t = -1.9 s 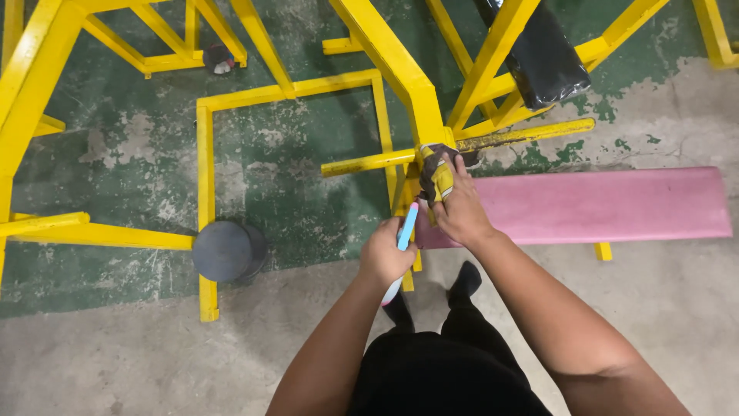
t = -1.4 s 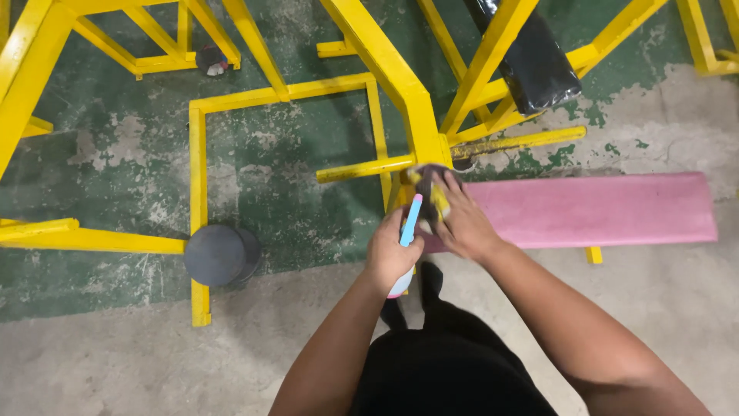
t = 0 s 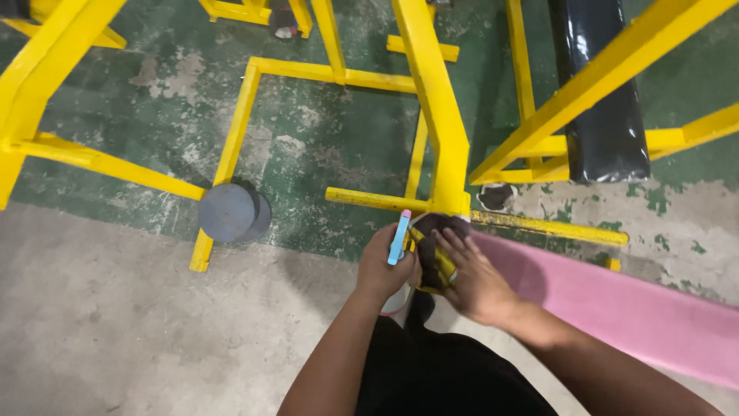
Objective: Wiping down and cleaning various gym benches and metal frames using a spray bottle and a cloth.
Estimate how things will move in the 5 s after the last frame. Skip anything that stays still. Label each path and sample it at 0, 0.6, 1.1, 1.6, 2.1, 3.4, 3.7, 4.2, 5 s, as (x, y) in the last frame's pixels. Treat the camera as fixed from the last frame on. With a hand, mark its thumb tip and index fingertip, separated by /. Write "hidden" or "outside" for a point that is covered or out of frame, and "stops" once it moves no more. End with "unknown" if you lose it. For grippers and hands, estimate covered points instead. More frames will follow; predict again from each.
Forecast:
white spray bottle with blue trigger head: (397, 263) (364, 258) (314, 231) (296, 228) (305, 233) (312, 235) (304, 233) (287, 217) (320, 150)
purple, white and yellow cleaning cloth: (436, 248) (448, 136) (425, 248) (383, 196) (384, 224) (395, 224) (363, 187) (332, 177) (434, 171)
left hand: (410, 251)/(402, 223) (375, 250)/(377, 221) (332, 224)/(337, 178) (313, 223)/(319, 176) (321, 230)/(334, 183) (331, 232)/(347, 192) (321, 229)/(327, 177) (304, 212)/(310, 165) (336, 157)/(351, 128)
right hand: (445, 293)/(435, 244) (434, 169)/(448, 163) (410, 266)/(420, 247) (371, 223)/(376, 192) (367, 241)/(381, 217) (378, 236)/(395, 218) (341, 212)/(341, 187) (316, 164)/(335, 190) (407, 190)/(435, 159)

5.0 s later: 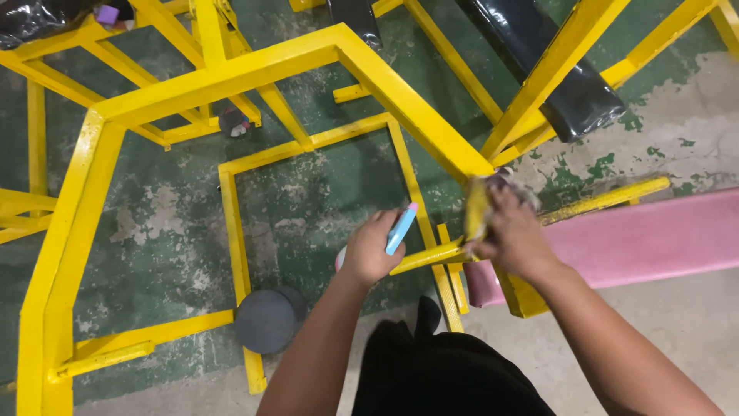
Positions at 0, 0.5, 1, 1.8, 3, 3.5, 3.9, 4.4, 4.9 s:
white spray bottle with blue trigger head: (381, 243) (390, 202) (356, 173) (381, 161) (320, 116) (321, 120) (321, 123) (305, 113) (271, 100)
purple, white and yellow cleaning cloth: (491, 210) (433, 146) (421, 126) (460, 157) (376, 66) (373, 64) (453, 142) (480, 190) (373, 79)
left hand: (399, 242)/(400, 209) (405, 195)/(405, 165) (378, 166)/(378, 147) (402, 152)/(408, 143) (334, 104)/(337, 89) (335, 110)/(338, 97) (337, 113)/(346, 103) (320, 105)/(329, 93) (282, 89)/(287, 75)
right hand: (475, 238)/(484, 199) (432, 164)/(438, 129) (422, 142)/(435, 114) (451, 163)/(478, 142) (362, 89)/(372, 57) (366, 93)/(370, 57) (445, 161)/(456, 137) (489, 174)/(489, 161) (390, 73)/(385, 69)

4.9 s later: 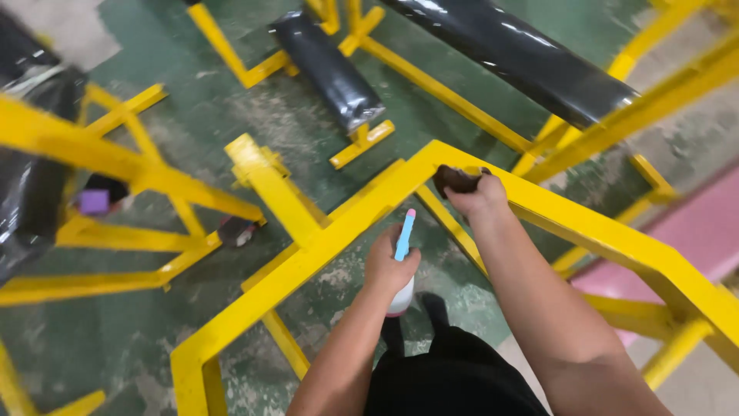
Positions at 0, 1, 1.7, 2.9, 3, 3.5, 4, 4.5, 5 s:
white spray bottle with blue trigger head: (401, 263) (358, 307) (392, 279) (389, 279) (393, 279) (386, 284) (331, 339) (311, 326) (210, 265)
purple, white and yellow cleaning cloth: (460, 179) (352, 220) (409, 174) (441, 152) (403, 178) (433, 156) (288, 266) (371, 208) (292, 219)
left hand: (413, 249)/(402, 226) (357, 283)/(338, 267) (394, 255)/(378, 246) (394, 260)/(381, 242) (396, 260)/(385, 242) (386, 263)/(367, 249) (326, 319)/(306, 307) (314, 300)/(302, 281) (241, 245)/(230, 230)
right hand: (481, 170)/(470, 165) (366, 241)/(343, 224) (411, 192)/(395, 177) (438, 178)/(430, 159) (409, 202)/(392, 185) (429, 181)/(416, 164) (309, 294)/(284, 287) (377, 222)/(362, 210) (313, 233)/(293, 220)

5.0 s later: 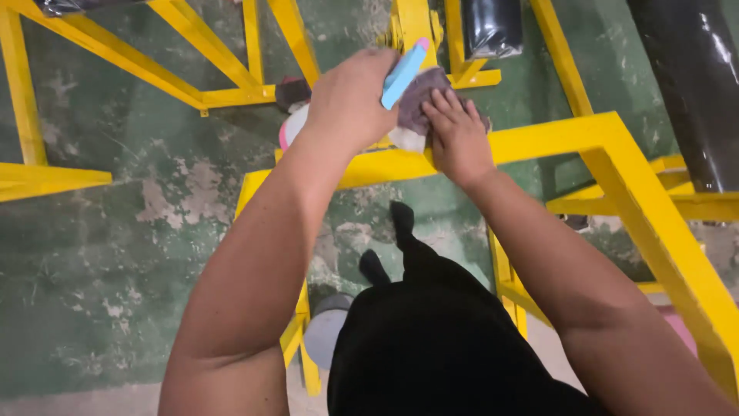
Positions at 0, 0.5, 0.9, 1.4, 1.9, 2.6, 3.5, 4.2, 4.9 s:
white spray bottle with blue trigger head: (352, 102) (356, 81) (362, 90) (344, 114) (383, 193) (356, 265) (379, 253) (382, 257) (436, 265)
purple, white and yellow cleaning cloth: (425, 106) outside outside (426, 72) (447, 159) (292, 171) (374, 173) (419, 173) (574, 141)
left hand: (395, 100)/(394, 76) (380, 77)/(385, 45) (392, 86)/(394, 53) (387, 114)/(387, 89) (396, 193)/(388, 160) (361, 248)/(338, 226) (378, 236)/(358, 222) (389, 244)/(378, 222) (451, 253)/(445, 226)
right hand: (436, 134)/(425, 108) outside (411, 25)/outside (422, 112)/(413, 81) (452, 187)/(440, 169) (312, 201)/(287, 190) (396, 197)/(368, 191) (443, 194)/(421, 190) (561, 157)/(575, 155)

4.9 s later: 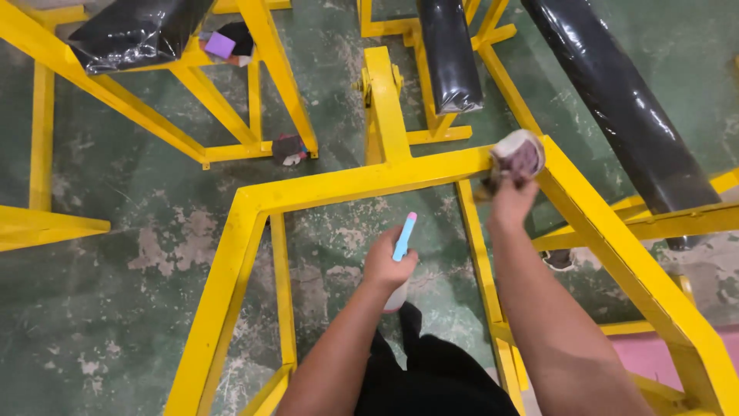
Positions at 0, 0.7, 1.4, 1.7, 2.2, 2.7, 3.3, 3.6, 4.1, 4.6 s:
white spray bottle with blue trigger head: (398, 263) (344, 304) (295, 386) outside outside outside (268, 371) (263, 384) outside outside
purple, white and yellow cleaning cloth: (514, 159) (316, 172) (235, 224) (189, 353) (198, 319) (223, 261) (281, 211) (279, 202) (250, 314) (215, 413)
left hand: (411, 251)/(405, 229) (345, 286)/(322, 269) (294, 369)/(272, 356) (267, 412)/(246, 397) outside (264, 400)/(242, 386) (268, 355)/(249, 338) (262, 366)/(241, 351) outside outside
right hand: (506, 173)/(517, 171) (333, 184)/(317, 169) (258, 232)/(235, 225) (221, 364)/(190, 367) (223, 337)/(206, 340) (256, 275)/(240, 273) (280, 199)/(273, 194) (262, 209)/(264, 204) (227, 326)/(228, 314) outside

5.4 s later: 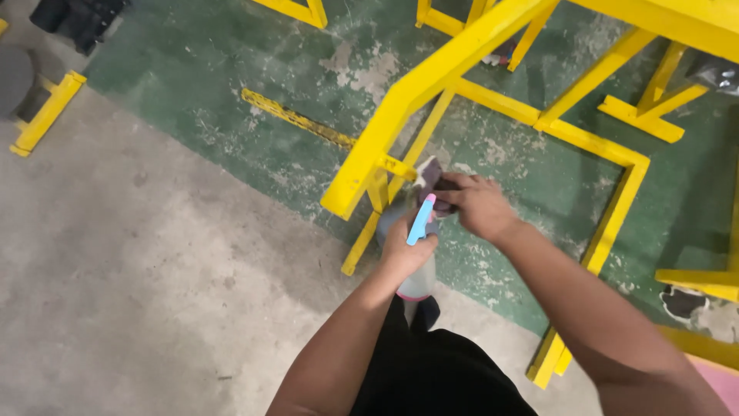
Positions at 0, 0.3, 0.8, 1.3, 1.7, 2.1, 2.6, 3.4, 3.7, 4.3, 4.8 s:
white spray bottle with blue trigger head: (418, 250) (427, 270) (415, 268) (399, 260) (403, 255) (357, 261) (285, 232) (297, 199) (303, 186) (281, 192) (271, 208)
purple, white and yellow cleaning cloth: (433, 183) (476, 213) (410, 183) (408, 173) (442, 198) (489, 226) (355, 155) (360, 135) (406, 69) (339, 150) (365, 223)
left hand: (433, 235)/(430, 220) (440, 254)/(438, 237) (425, 252)/(421, 233) (407, 246)/(401, 229) (412, 242)/(406, 223) (367, 251)/(364, 227) (297, 222)/(305, 202) (310, 192)/(321, 174) (317, 179)/(326, 165) (297, 190)/(311, 171) (285, 210)/(306, 194)
right hand: (464, 209)/(434, 196) (504, 229)/(487, 214) (410, 200)/(426, 163) (401, 160)/(400, 170) (445, 203)/(446, 194) (496, 217)/(483, 216) (331, 185)/(354, 144) (351, 157)/(367, 128) (390, 83)/(411, 61) (326, 176)/(342, 148) (371, 225)/(378, 213)

